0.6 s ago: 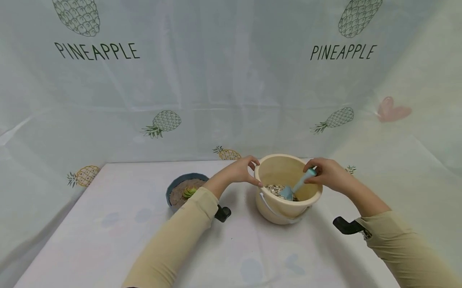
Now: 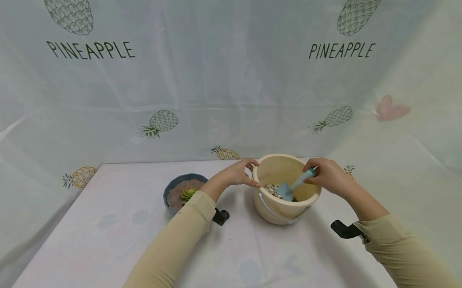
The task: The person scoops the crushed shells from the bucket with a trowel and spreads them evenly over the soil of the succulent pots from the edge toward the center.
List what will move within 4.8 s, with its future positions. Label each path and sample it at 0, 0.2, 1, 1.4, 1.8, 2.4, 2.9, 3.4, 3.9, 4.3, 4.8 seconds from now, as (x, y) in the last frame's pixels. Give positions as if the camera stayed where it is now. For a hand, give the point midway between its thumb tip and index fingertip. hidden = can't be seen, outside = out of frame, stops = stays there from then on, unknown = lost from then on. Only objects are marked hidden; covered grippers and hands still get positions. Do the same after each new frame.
light blue plastic trowel: (295, 185) (293, 186) (289, 188) (289, 188) (289, 187) (292, 185) (296, 182) (300, 179) (302, 175) (301, 171) (296, 165)
left hand: (262, 176) (262, 176) (262, 174) (263, 174) (263, 174) (263, 174) (263, 174) (263, 176) (261, 176) (251, 173) (230, 166)
right hand: (307, 179) (307, 182) (304, 186) (305, 185) (306, 183) (315, 178) (323, 175) (328, 171) (333, 166) (333, 163) (326, 158)

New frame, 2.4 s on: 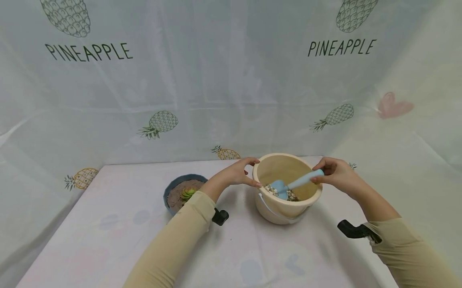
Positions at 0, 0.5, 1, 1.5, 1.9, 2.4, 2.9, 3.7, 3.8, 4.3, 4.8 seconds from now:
light blue plastic trowel: (292, 185) (296, 182) (300, 178) (302, 174) (301, 171) (296, 165) (272, 162) (222, 173) (218, 175) (202, 185) (197, 186)
left hand: (262, 174) (263, 174) (262, 175) (261, 176) (251, 173) (229, 166) (202, 164) (169, 181) (166, 184) (166, 200) (170, 199)
right hand: (316, 177) (323, 174) (328, 170) (334, 165) (333, 163) (326, 157) (302, 154) (251, 162) (246, 164) (226, 172) (216, 172)

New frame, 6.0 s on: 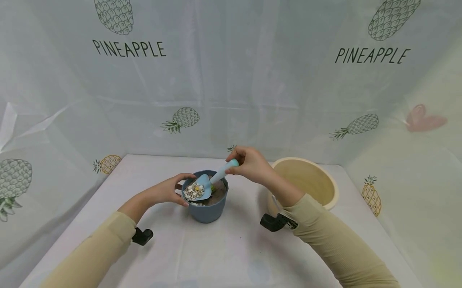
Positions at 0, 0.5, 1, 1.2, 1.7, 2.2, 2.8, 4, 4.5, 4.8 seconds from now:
light blue plastic trowel: (213, 180) (216, 180) (215, 176) (217, 177) (217, 176) (219, 176) (218, 175) (273, 168) (311, 169) (320, 173)
left hand: (192, 192) (192, 194) (192, 192) (192, 193) (194, 194) (195, 194) (194, 194) (227, 177) (266, 190) (277, 188)
right hand: (227, 169) (230, 169) (231, 167) (232, 168) (232, 168) (233, 169) (232, 173) (301, 168) (345, 172) (354, 176)

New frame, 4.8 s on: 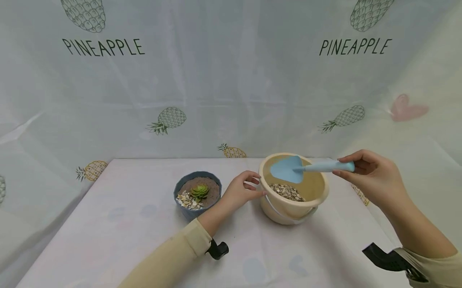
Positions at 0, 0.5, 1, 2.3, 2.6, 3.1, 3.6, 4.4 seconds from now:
light blue plastic trowel: (308, 168) (303, 180) (302, 181) (292, 188) (294, 188) (297, 187) (300, 185) (306, 178)
right hand: (341, 169) (325, 180) (318, 177) (311, 188) (312, 184) (318, 181) (325, 178) (337, 174)

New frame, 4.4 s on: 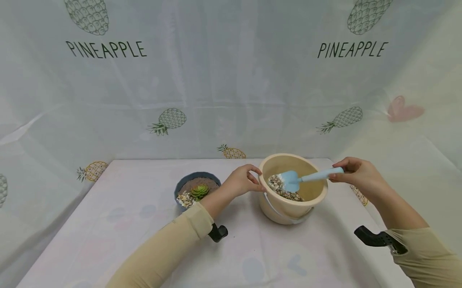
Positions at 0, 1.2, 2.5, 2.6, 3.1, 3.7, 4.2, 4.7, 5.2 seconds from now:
light blue plastic trowel: (305, 178) (269, 163) (214, 174) (212, 175) (207, 177) (206, 179) (206, 177) stops
left hand: (266, 182) (214, 172) (182, 191) (183, 191) (186, 192) (190, 194) stops
right hand: (336, 174) (299, 156) (235, 160) (232, 161) (223, 163) stops

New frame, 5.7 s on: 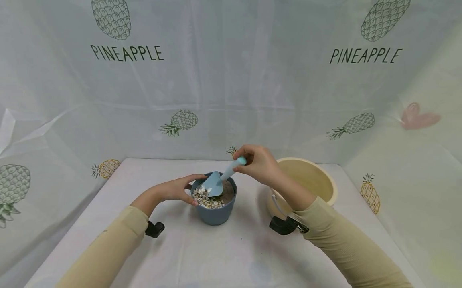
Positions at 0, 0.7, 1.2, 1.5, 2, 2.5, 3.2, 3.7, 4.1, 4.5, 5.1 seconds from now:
light blue plastic trowel: (224, 177) (227, 179) (231, 181) (235, 182) (262, 174) (299, 166) (318, 177) (316, 182) (316, 189) (316, 193) (307, 194)
left hand: (201, 192) (201, 192) (200, 184) (205, 177) (233, 176) (261, 177) (276, 182) stops
right hand: (234, 166) (239, 173) (247, 178) (255, 180) (286, 175) (329, 169) (338, 178) (328, 186) (329, 190) (329, 194) (317, 191)

